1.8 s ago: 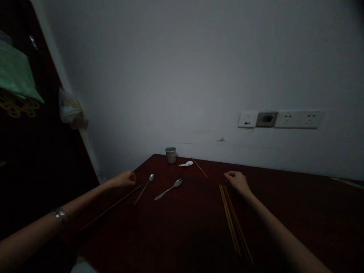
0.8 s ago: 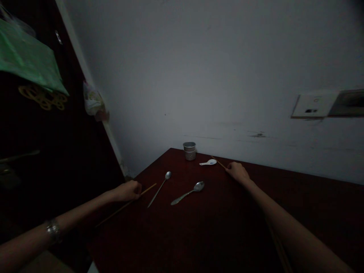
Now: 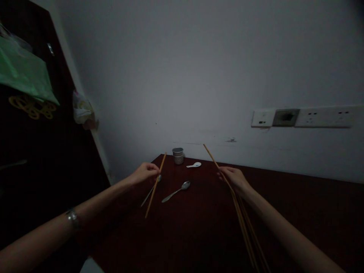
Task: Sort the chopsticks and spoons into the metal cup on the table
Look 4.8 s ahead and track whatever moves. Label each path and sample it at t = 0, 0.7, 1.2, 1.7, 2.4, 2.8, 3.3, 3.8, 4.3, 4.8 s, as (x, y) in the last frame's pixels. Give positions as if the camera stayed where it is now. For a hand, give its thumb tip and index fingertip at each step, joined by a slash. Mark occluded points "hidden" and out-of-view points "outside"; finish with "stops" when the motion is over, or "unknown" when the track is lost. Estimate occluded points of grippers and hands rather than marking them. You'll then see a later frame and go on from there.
wooden chopstick: (156, 184) (234, 189) (241, 189) (238, 193) (263, 212) (267, 214) (267, 215) (266, 215) (256, 203) (245, 190)
wooden chopstick: (220, 169) (241, 188) (242, 189) (240, 193) (266, 212) (270, 215) (270, 215) (269, 216) (259, 204) (247, 191)
left hand: (160, 172)/(159, 175) (228, 170)/(227, 173) (234, 172)/(234, 173) (235, 174)/(233, 174) (268, 192)/(262, 189) (272, 195)/(266, 193) (271, 197)/(266, 194) (272, 196)/(266, 194) (259, 182)/(254, 180) (244, 173)/(241, 172)
right hand: (218, 168)/(217, 170) (237, 186)/(239, 187) (240, 187)/(241, 188) (239, 191)/(239, 192) (268, 170)/(262, 164) (269, 170)/(264, 163) (268, 172)/(262, 163) (266, 171)/(261, 164) (265, 172)/(263, 174) (244, 185)/(246, 186)

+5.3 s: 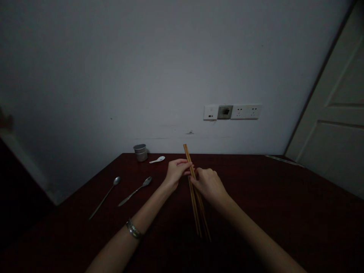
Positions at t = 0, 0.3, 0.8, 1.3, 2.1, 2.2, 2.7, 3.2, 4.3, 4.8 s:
wooden chopstick: (193, 178) (194, 179) (205, 185) (206, 205) (206, 206) stops
wooden chopstick: (195, 178) (195, 179) (206, 185) (208, 205) (208, 206) stops
left hand: (193, 163)/(191, 163) (194, 164)/(192, 164) (190, 164)/(189, 166) (187, 171)/(186, 174) (193, 186)/(189, 189) (193, 187)/(189, 189) (192, 189)/(189, 190) (190, 181)/(189, 186) (137, 189)/(135, 190) (139, 190)/(138, 191)
right hand: (192, 176)/(196, 177) (194, 176)/(197, 177) (202, 179)/(205, 179) (203, 199)/(204, 193) (202, 198)/(205, 197) (203, 198)/(205, 198) (203, 199)/(204, 198) (208, 180)/(212, 188) (213, 176)/(214, 184) (213, 176)/(214, 184)

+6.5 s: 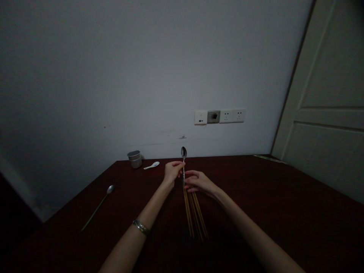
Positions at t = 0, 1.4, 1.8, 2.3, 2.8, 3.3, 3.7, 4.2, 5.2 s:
metal spoon with wide handle: (184, 167) (189, 189) (195, 189) (197, 185) (204, 188) (202, 193) stops
left hand: (185, 163)/(185, 164) (193, 179)/(194, 175) (197, 180)/(198, 182) (197, 175)/(197, 178) (181, 171)/(181, 177) (177, 175)/(178, 180) (177, 176)/(178, 181) (177, 176)/(178, 181) (144, 172)/(144, 176)
right hand: (185, 181)/(185, 175) (200, 175)/(198, 178) (197, 171)/(200, 177) (194, 166)/(194, 166) (199, 172)/(201, 172) (197, 178)/(197, 177) (196, 180)/(196, 180) (196, 182)/(196, 182) (203, 176)/(202, 177)

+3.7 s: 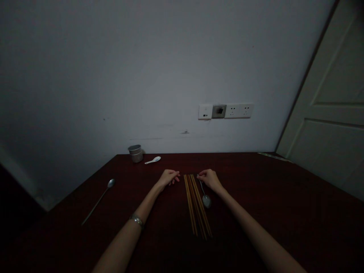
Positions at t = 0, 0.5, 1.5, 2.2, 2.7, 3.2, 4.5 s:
long thin metal spoon: (99, 200) (99, 200) hidden (92, 207) (95, 206) (121, 178) (183, 156)
left hand: (179, 172)/(180, 177) (179, 172)/(180, 177) (146, 167)/(145, 171) (109, 192)/(104, 194) (108, 192)/(104, 195) (130, 165)/(129, 168) (180, 150)/(178, 151)
right hand: (198, 177)/(198, 176) (198, 178)/(198, 178) (205, 172)/(204, 174) (205, 175)/(203, 176) (205, 174)/(204, 176) (205, 175)/(203, 176) (187, 167)/(186, 169)

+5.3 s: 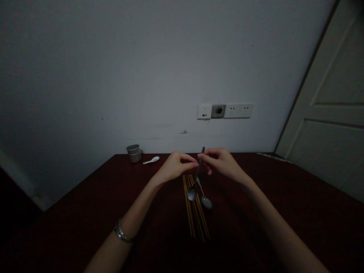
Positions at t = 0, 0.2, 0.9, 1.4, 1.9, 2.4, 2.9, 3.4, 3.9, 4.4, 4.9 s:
long thin metal spoon: (198, 171) (200, 171) (200, 174) (213, 179) (211, 188) (211, 191) stops
left hand: (197, 165)/(199, 166) (200, 169)/(201, 170) (201, 166)/(202, 171) (189, 164)/(189, 169) (187, 165)/(187, 170) (186, 166)/(186, 171) unknown
right hand: (199, 156)/(201, 163) (200, 154)/(202, 161) (198, 155)/(199, 156) (209, 164)/(210, 165) (207, 172)/(208, 174) (205, 177)/(208, 178) (205, 178)/(208, 180) (204, 176)/(209, 179) (217, 168)/(218, 176) stops

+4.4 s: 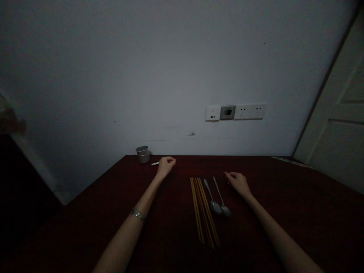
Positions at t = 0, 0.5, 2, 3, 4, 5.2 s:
white ceramic soup spoon: (158, 163) (160, 161) (187, 176) (192, 201) (236, 197) (235, 200)
left hand: (175, 161)/(176, 162) (153, 161)/(151, 163) (179, 159)/(180, 164) (192, 167)/(195, 174) (182, 166)/(185, 173) (182, 170)/(184, 176)
right hand: (225, 173)/(227, 181) (226, 173)/(226, 180) (226, 173)/(227, 180) (188, 182)/(191, 187) (228, 185)/(235, 190) (228, 191)/(232, 191)

